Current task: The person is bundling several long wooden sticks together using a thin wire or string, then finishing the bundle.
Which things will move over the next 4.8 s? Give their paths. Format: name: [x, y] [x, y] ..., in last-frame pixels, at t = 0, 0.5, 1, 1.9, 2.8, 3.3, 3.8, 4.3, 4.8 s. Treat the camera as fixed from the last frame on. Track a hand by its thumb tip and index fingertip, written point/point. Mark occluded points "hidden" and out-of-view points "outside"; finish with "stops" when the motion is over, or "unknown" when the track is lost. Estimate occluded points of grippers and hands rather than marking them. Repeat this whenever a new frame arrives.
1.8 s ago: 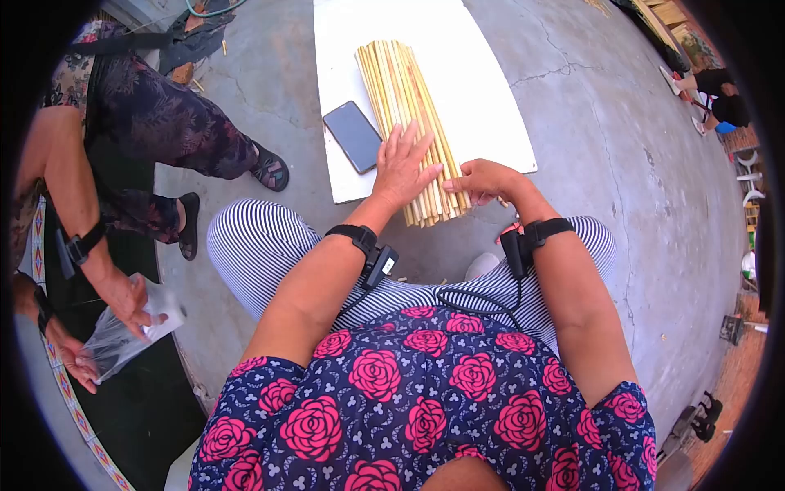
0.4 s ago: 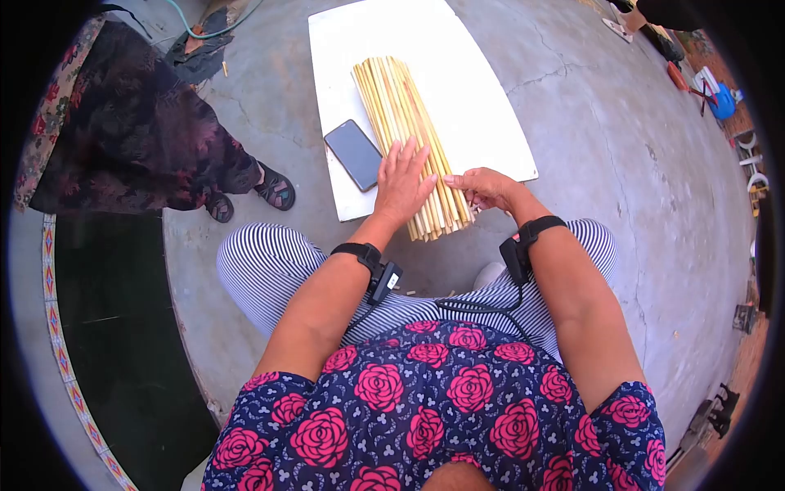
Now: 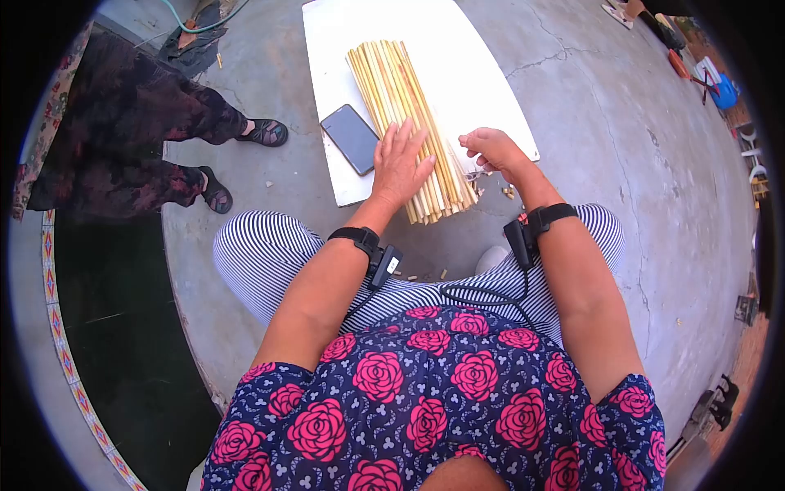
thin binding string: [475, 173] [487, 155] [484, 154] [498, 100] [509, 131] [486, 149] stops
left hand: [431, 160]/[423, 129] [432, 159]/[426, 130] [434, 157]/[425, 128] [438, 158]/[426, 128] [427, 139]/[387, 105] [429, 136]/[402, 104] [424, 131]/[398, 102] unknown
right hand: [460, 135]/[466, 147] [490, 92]/[494, 93] [479, 99]/[482, 97] [555, 23]/[544, 18] [472, 68]/[469, 75] [454, 109]/[455, 101] [417, 99]/[422, 70] [419, 112]/[424, 81] [433, 89]/[439, 76]

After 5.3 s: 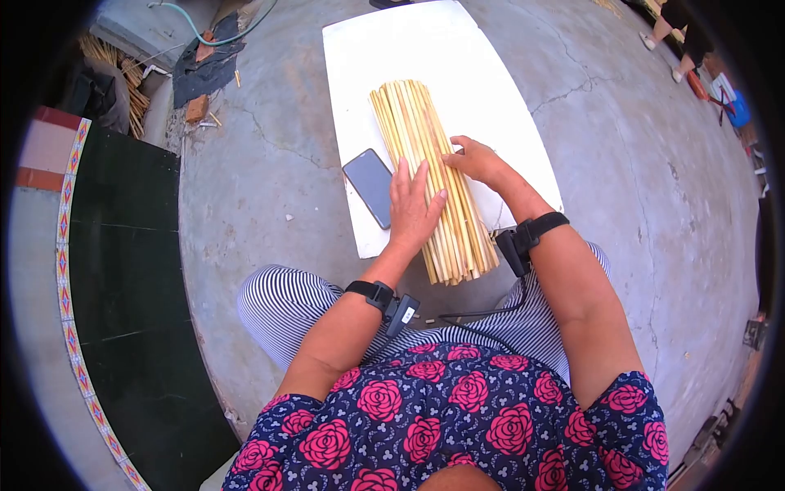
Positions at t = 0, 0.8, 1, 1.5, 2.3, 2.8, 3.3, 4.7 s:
left hand: [442, 195]/[422, 164] [436, 212]/[399, 180] [449, 240]/[414, 200] [453, 228]/[411, 186] [446, 223]/[412, 181] [446, 223]/[416, 180] [445, 223]/[414, 180] [478, 230]/[479, 205]
right hand: [445, 158]/[454, 141] [464, 219]/[473, 182] [462, 231]/[475, 181] [461, 230]/[473, 181] [459, 230]/[472, 186] [450, 227]/[461, 181] [453, 223]/[461, 185] [494, 207]/[494, 209]

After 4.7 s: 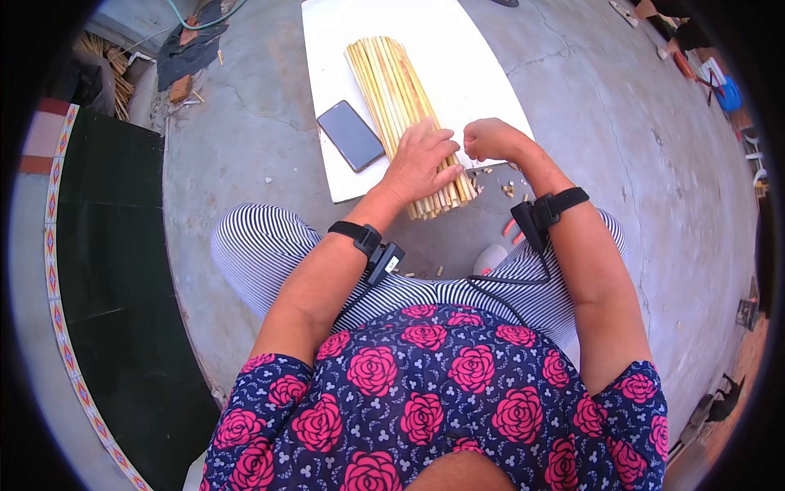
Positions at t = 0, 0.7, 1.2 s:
thin binding string: [478, 167] [469, 152] [482, 143]
left hand: [457, 170]/[457, 147] [444, 159]/[450, 150] [447, 157]/[451, 147]
right hand: [472, 149]/[472, 152] [481, 142]/[479, 148] [511, 133]/[511, 130]

